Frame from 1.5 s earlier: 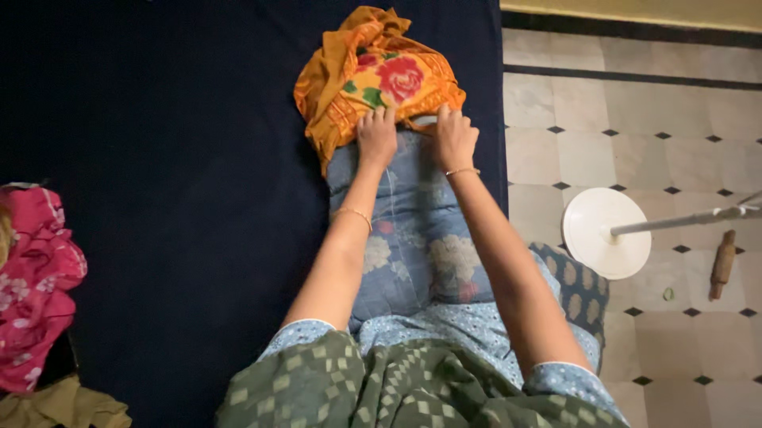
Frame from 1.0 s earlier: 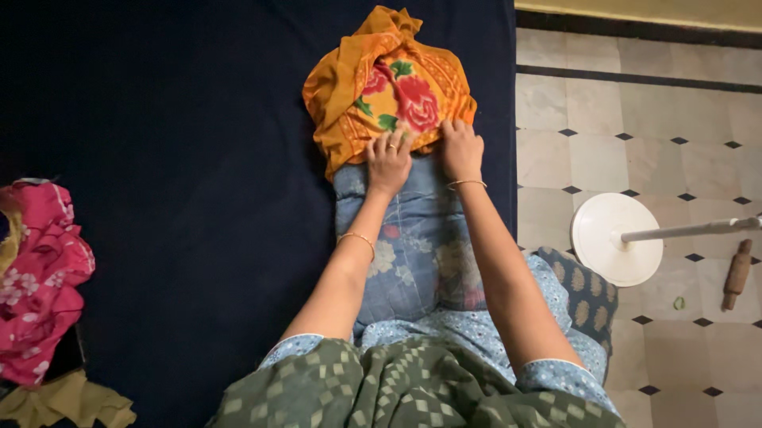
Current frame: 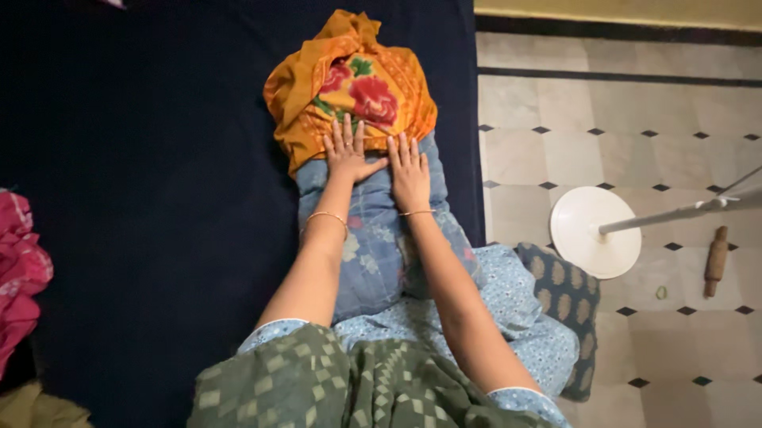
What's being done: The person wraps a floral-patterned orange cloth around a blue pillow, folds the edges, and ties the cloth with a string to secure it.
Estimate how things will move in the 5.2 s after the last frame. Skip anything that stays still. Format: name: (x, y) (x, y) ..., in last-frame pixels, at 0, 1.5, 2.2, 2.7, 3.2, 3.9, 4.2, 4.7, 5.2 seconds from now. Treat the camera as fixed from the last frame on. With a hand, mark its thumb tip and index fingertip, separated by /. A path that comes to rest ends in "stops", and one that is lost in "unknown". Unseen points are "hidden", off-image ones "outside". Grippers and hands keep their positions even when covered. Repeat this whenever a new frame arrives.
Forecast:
orange floral pillowcase: (351, 90) (352, 94) (352, 101) (349, 103) (350, 107) (344, 110) (343, 109) (352, 114) (358, 115)
blue floral pillow: (379, 224) (373, 228) (374, 236) (375, 237) (376, 239) (371, 236) (377, 235) (379, 239) (374, 241)
left hand: (386, 162)/(359, 119) (385, 162)/(358, 119) (364, 164)/(370, 146) (363, 165)/(374, 144) (370, 173)/(376, 154) (341, 177)/(344, 175) (359, 167)/(351, 175) (390, 163)/(374, 115) (385, 164)/(375, 135)
right hand: (396, 165)/(392, 137) (396, 167)/(391, 140) (397, 175)/(391, 148) (395, 176)/(390, 150) (392, 178)/(389, 151) (412, 138)/(405, 112) (419, 132)/(414, 115) (438, 162)/(438, 167) (381, 144)/(388, 112)

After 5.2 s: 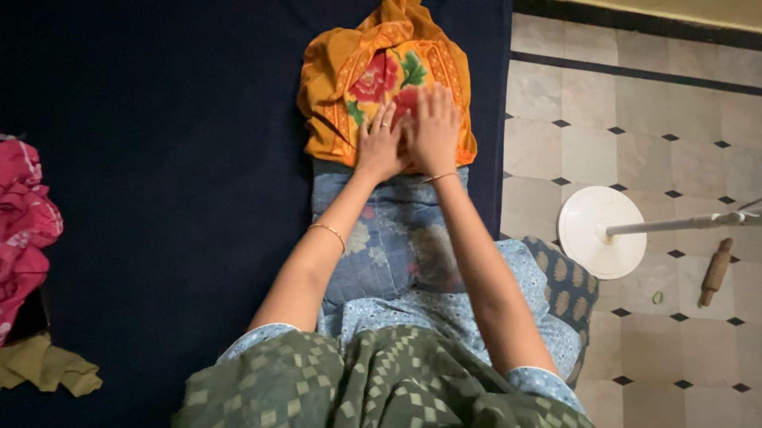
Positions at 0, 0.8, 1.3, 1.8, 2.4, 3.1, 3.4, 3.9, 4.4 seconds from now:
left hand: (409, 145)/(401, 113) (386, 51)/(370, 23) outside (309, 99)/(307, 112) (304, 139)/(299, 139) (388, 134)/(381, 98) (387, 131)/(380, 97) (390, 139)/(383, 110) (416, 163)/(415, 118)
right hand: (408, 124)/(419, 91) (394, 136)/(408, 104) (394, 135)/(408, 103) (395, 140)/(409, 108) (397, 144)/(411, 113) (393, 180)/(403, 138) (405, 172)/(414, 155) (415, 166)/(421, 175) (420, 174)/(427, 174)

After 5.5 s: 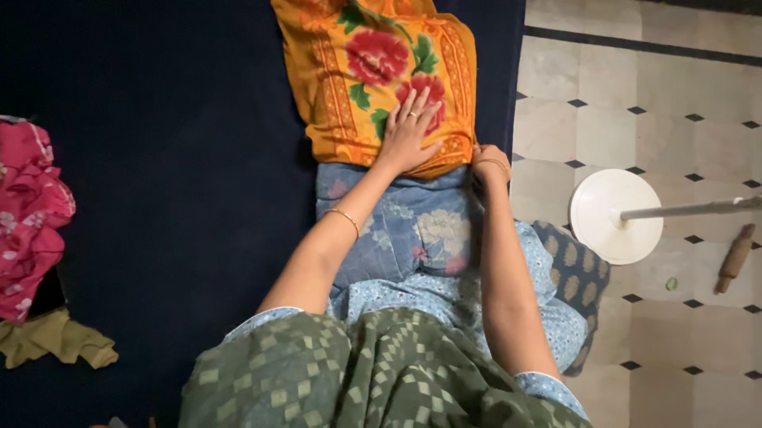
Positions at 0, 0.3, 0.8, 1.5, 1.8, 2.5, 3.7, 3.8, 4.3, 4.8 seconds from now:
orange floral pillowcase: (383, 81) (390, 96) (392, 94) (390, 92) (422, 48) (417, 58) (417, 62) stops
blue floral pillow: (399, 214) (401, 228) (398, 229) (401, 226) (407, 195) (413, 183) (410, 188) (411, 192) (414, 195) (415, 199)
left hand: (441, 145)/(439, 102) (445, 144)/(443, 100) (433, 148)/(430, 105) (365, 106)/(334, 86) (353, 28)/outside (384, 123)/(393, 103) (348, 162)/(361, 149) (347, 171)/(363, 157) (421, 160)/(425, 119) (423, 159)/(424, 125)
right hand: (476, 144)/(480, 151) (475, 195)/(482, 203) (420, 152)/(446, 120) (421, 145)/(459, 115) (474, 86)/(502, 60) (408, 150)/(436, 110) (419, 147)/(439, 111) (420, 148)/(439, 113) (426, 146)/(445, 116) (444, 139)/(448, 135)

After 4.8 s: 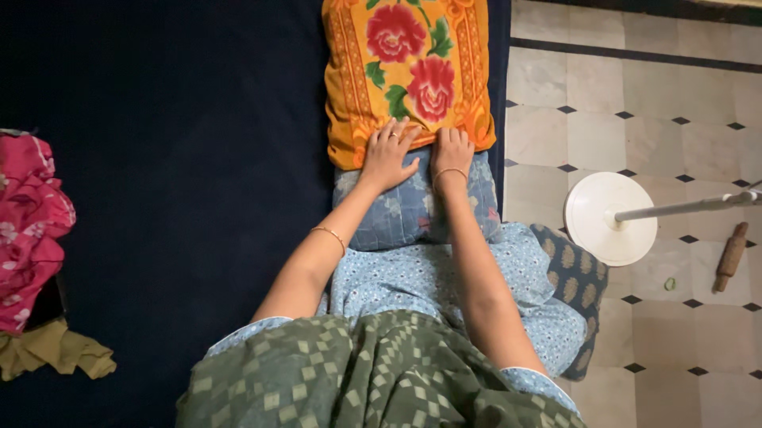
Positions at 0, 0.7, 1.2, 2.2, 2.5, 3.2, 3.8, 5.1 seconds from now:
orange floral pillowcase: (408, 71) (413, 84) (412, 88) (413, 89) (416, 94) (411, 89) (415, 82) (412, 98)
blue floral pillow: (411, 200) (409, 212) (409, 213) (410, 216) (413, 219) (406, 216) (406, 212) (405, 223)
left hand: (417, 161)/(417, 127) (416, 162)/(404, 162) (417, 128)/(416, 92) (408, 124)/(392, 88) (403, 118)/(388, 85) (400, 136)/(402, 98) (364, 113)/(339, 88) (375, 122)/(364, 132)
right hand: (437, 141)/(440, 137) (441, 145)/(441, 144) (413, 138)/(429, 105) (498, 147)/(488, 145) (499, 202)/(499, 205) (399, 139)/(411, 102) (403, 134)/(421, 99) (406, 142)/(426, 108)

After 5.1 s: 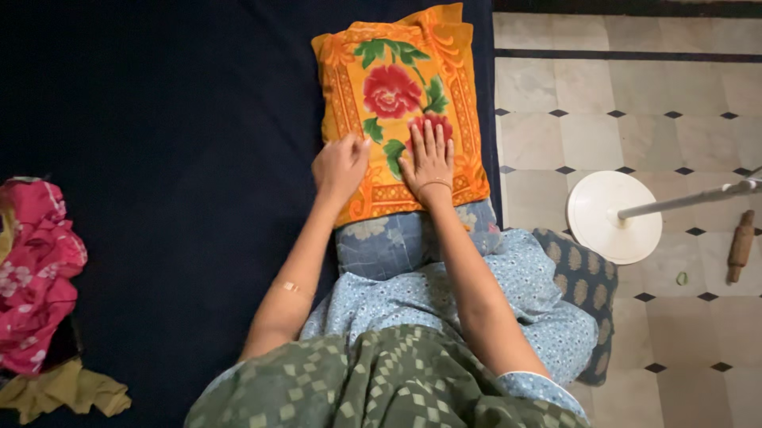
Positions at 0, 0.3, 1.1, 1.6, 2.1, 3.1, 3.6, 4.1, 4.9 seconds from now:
orange floral pillowcase: (401, 117) (399, 116) (396, 113) (409, 43) (383, 66) (390, 77) (385, 85) (386, 97) (390, 105)
blue floral pillow: (405, 238) (407, 237) (405, 238) (465, 145) (436, 170) (407, 193) (398, 202) (399, 216) (399, 227)
left hand: (367, 143)/(358, 154) (413, 148)/(399, 114) (411, 143)/(392, 110) (339, 37)/(322, 15) (368, 88)/(332, 65) (376, 135)/(371, 136) (385, 165)/(382, 151) (390, 149)/(378, 150) (411, 133)/(388, 98)
right hand: (400, 159)/(415, 124) (408, 157)/(428, 124) (438, 147)/(469, 114) (367, 84)/(360, 56) (368, 132)/(377, 83) (451, 162)/(473, 181) (426, 148)/(431, 129) (430, 149)/(431, 133) (418, 199)/(428, 193)

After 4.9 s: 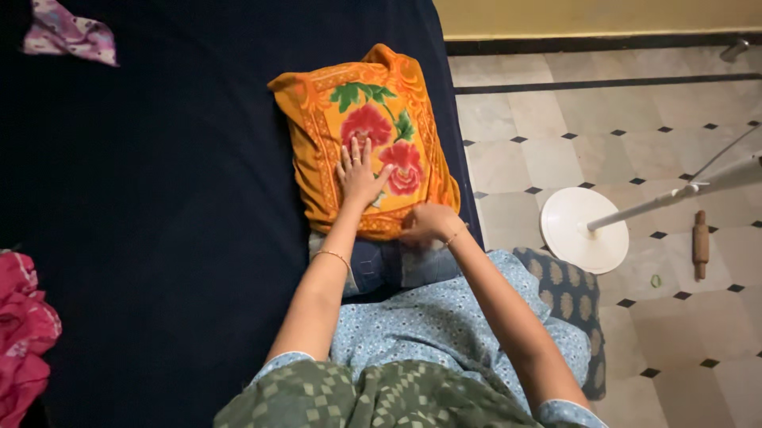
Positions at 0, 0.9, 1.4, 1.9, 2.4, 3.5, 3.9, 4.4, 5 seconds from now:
left hand: (391, 169)/(366, 139) (386, 171)/(369, 142) (386, 172)/(368, 143) (374, 185)/(354, 156) (366, 183)/(343, 158) (352, 179)/(347, 170) (325, 165)/(308, 164) (312, 190)/(305, 195) (372, 164)/(361, 141)
right hand: (403, 230)/(412, 224) (392, 176)/(408, 149) (391, 177)/(408, 148) (404, 177)/(430, 152) (443, 179)/(446, 174) (380, 181)/(399, 148) stops

